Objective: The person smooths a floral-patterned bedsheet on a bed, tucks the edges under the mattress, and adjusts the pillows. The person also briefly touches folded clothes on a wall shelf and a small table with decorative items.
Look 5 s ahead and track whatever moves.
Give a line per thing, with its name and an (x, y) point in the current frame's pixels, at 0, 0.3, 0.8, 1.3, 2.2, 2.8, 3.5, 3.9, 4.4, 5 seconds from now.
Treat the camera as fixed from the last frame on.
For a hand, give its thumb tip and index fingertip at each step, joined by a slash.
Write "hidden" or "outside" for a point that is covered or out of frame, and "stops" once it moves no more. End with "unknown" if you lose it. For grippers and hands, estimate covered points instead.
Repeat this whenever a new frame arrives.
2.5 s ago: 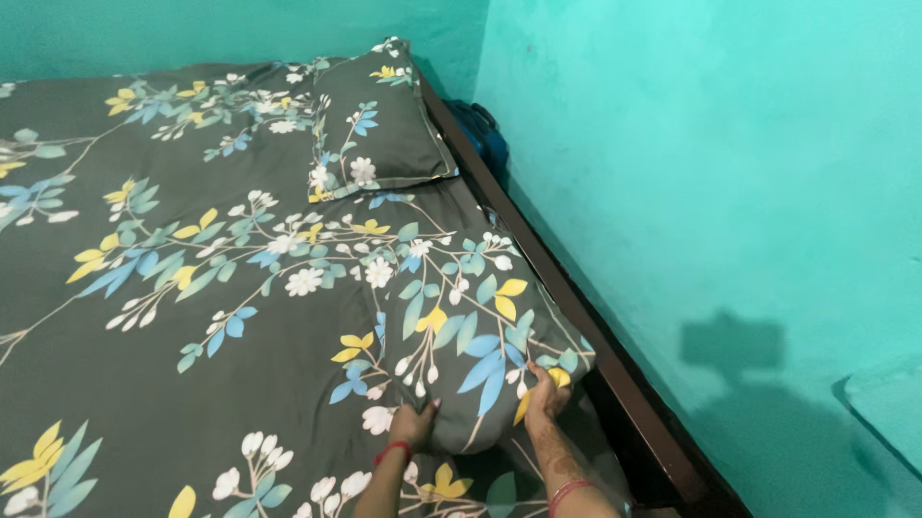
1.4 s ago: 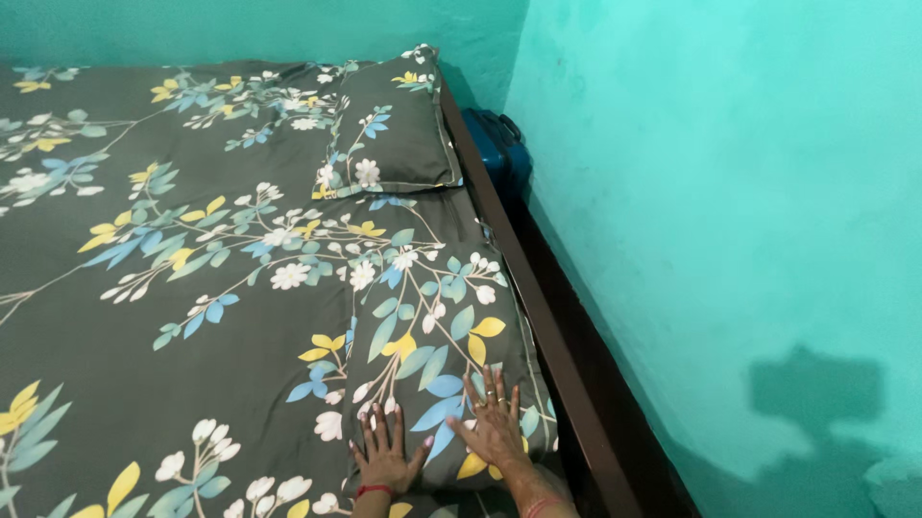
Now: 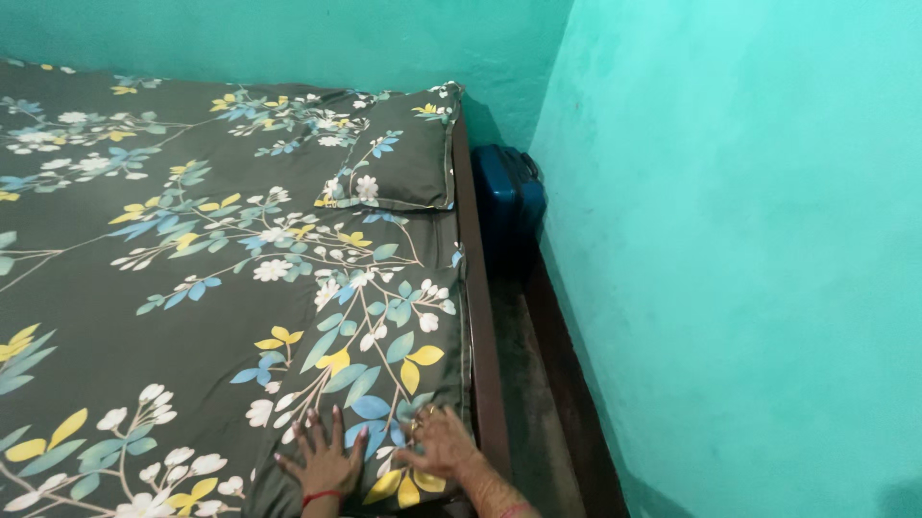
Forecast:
left hand: (363, 436)/(335, 410) (370, 401)/(343, 378) (412, 382)/(374, 370) (412, 371)/(371, 359) (423, 287)/(388, 286) (395, 254)/(363, 252) (391, 207)/(357, 211) (387, 199)/(358, 211) (381, 186)/(354, 209) (368, 194)/(362, 233)
right hand: (397, 459)/(404, 427) (416, 398)/(418, 372) (433, 366)/(418, 339) (423, 353)/(406, 329) (451, 256)/(432, 244) (425, 226)/(407, 214) (419, 183)/(401, 174) (409, 161)/(395, 153) (407, 138)/(395, 127) (405, 116)/(405, 112)

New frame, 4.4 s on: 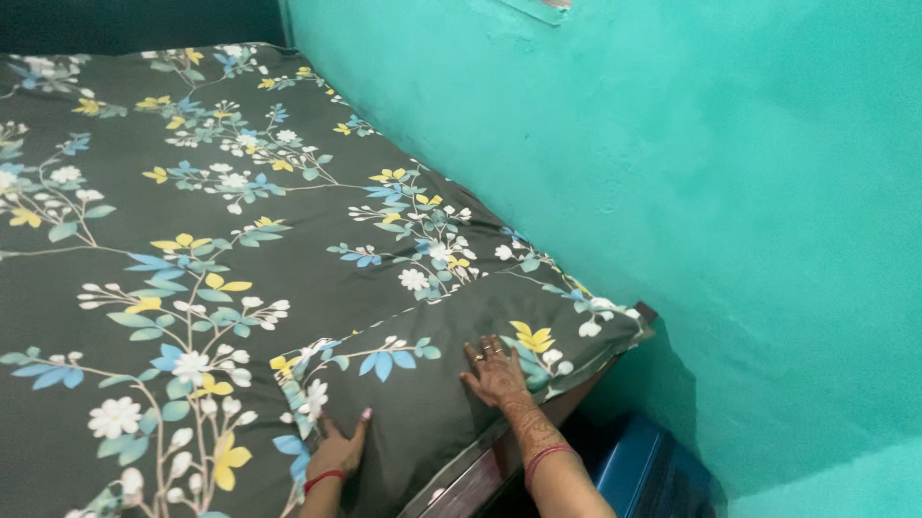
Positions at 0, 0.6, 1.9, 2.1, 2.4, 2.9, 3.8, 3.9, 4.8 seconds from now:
mostly plain grey floral pillow: (447, 377) (459, 370) (446, 399) (441, 410) (448, 400) stops
left hand: (365, 411)/(317, 409) (335, 410)/(304, 444) (289, 459)/(254, 450) (285, 451)/(244, 444) (226, 488)/(172, 470) (140, 517)/(76, 505) outside outside outside
right hand: (462, 373)/(468, 341) (525, 324)/(538, 314) (468, 318)/(474, 310) (414, 336)/(418, 308) (338, 386)/(339, 343) (230, 433)/(226, 388) outside/(64, 472) outside/(43, 476) outside

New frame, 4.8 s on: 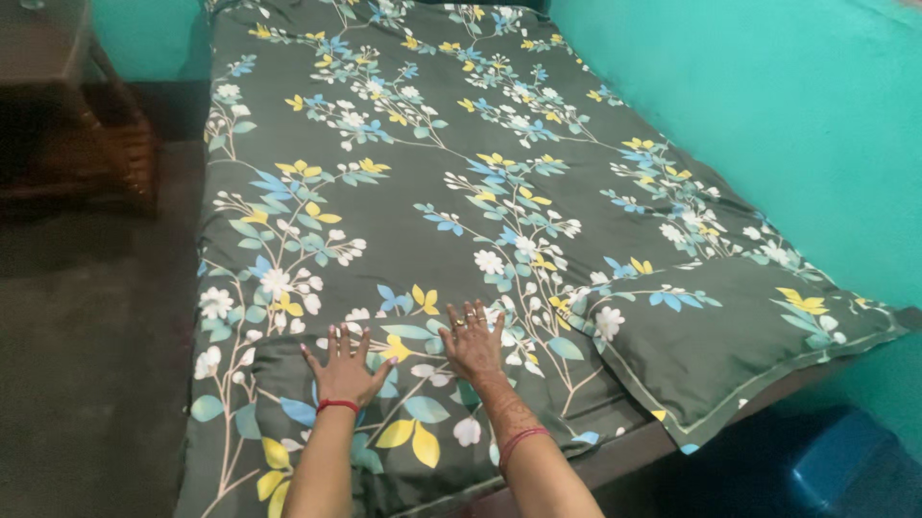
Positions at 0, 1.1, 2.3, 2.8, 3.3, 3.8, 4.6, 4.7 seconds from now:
left hand: (394, 362)/(365, 329) (342, 373)/(328, 335) (320, 339)/(337, 302) (305, 297)/(329, 264) (289, 277)/(317, 249) (278, 198)/(301, 178) (272, 117)/(291, 103) (275, 112)/(293, 98)
right hand: (442, 330)/(450, 304) (404, 353)/(423, 327) (369, 354)/(405, 338) (338, 325)/(376, 314) (322, 305)/(361, 299) (308, 244)/(341, 241) (300, 144)/(327, 142) (298, 138)/(325, 137)

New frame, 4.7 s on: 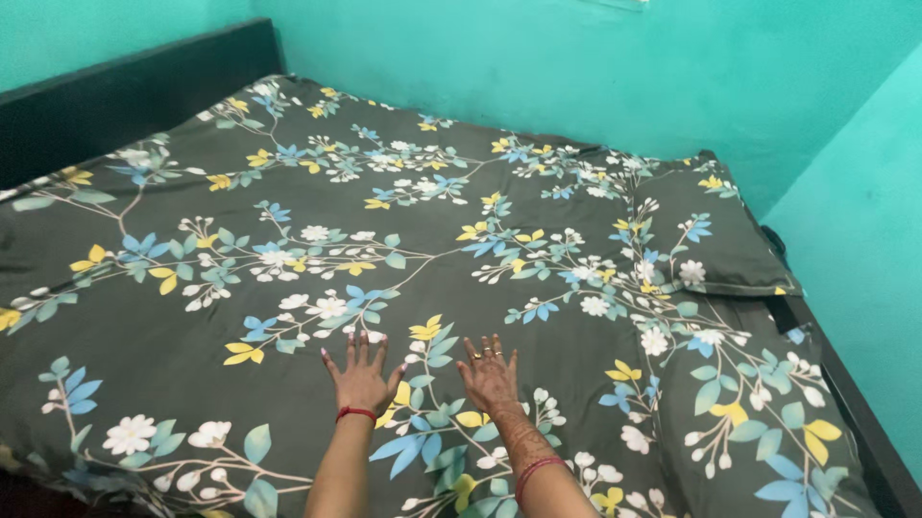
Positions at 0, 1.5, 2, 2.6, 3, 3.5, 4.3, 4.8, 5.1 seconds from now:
dark grey floral bedsheet: (432, 256) (432, 256) (432, 256) (432, 256) (432, 256) (432, 256) (108, 177) (89, 171) (89, 171)
left hand: (403, 367)/(384, 336) (151, 300)/(140, 276) (97, 276)/(96, 252) (12, 265)/(6, 244) outside outside outside outside outside
right hand: (459, 364)/(468, 338) (234, 299)/(249, 277) (161, 279)/(187, 261) (97, 261)/(122, 241) (12, 258)/(39, 237) outside outside outside outside

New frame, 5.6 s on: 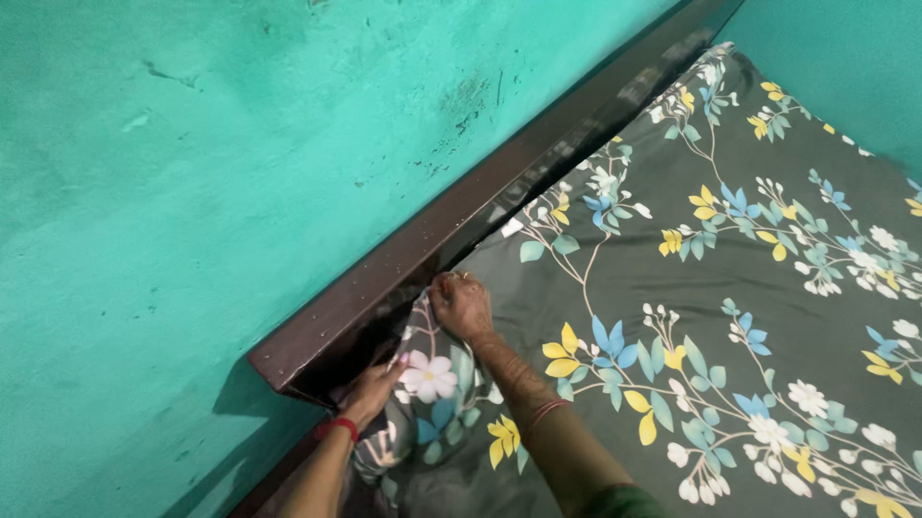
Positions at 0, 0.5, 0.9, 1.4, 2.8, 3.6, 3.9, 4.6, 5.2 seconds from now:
dark grey floral bedsheet: (720, 328) (701, 322) (701, 321) (732, 319) (811, 280) (804, 276) (804, 265) (806, 274) (834, 447)
left hand: (404, 360)/(402, 368) (376, 399)/(369, 412) (386, 436)/(379, 427) (300, 430)/(280, 411) (513, 239)/(495, 262) (521, 248)/(517, 277) (539, 255)/(527, 252) (542, 241)/(535, 245) (553, 245)/(567, 222)
right hand: (436, 289)/(439, 285) (415, 335)/(428, 328) (420, 332)/(432, 329) (406, 347)/(420, 340) (558, 198)/(561, 200) (556, 200)/(571, 192) (599, 186)/(600, 187) (525, 212)/(532, 203) (509, 272)/(530, 242)

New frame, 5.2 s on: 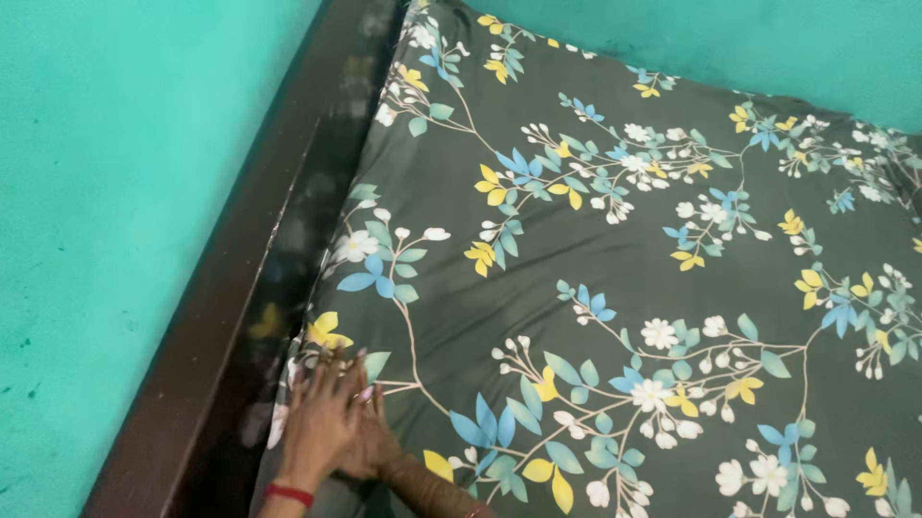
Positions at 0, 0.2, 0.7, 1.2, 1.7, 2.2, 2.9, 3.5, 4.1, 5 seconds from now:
dark grey floral bedsheet: (677, 317) (677, 317) (677, 317) (772, 384) (787, 391) (811, 378) (834, 372) (850, 366) (833, 361) (856, 371)
left hand: (351, 400)/(351, 355) (351, 404)/(345, 360) outside outside outside outside outside outside outside outside
right hand: (318, 458)/(325, 389) (366, 488)/(351, 433) outside outside outside outside outside outside outside outside

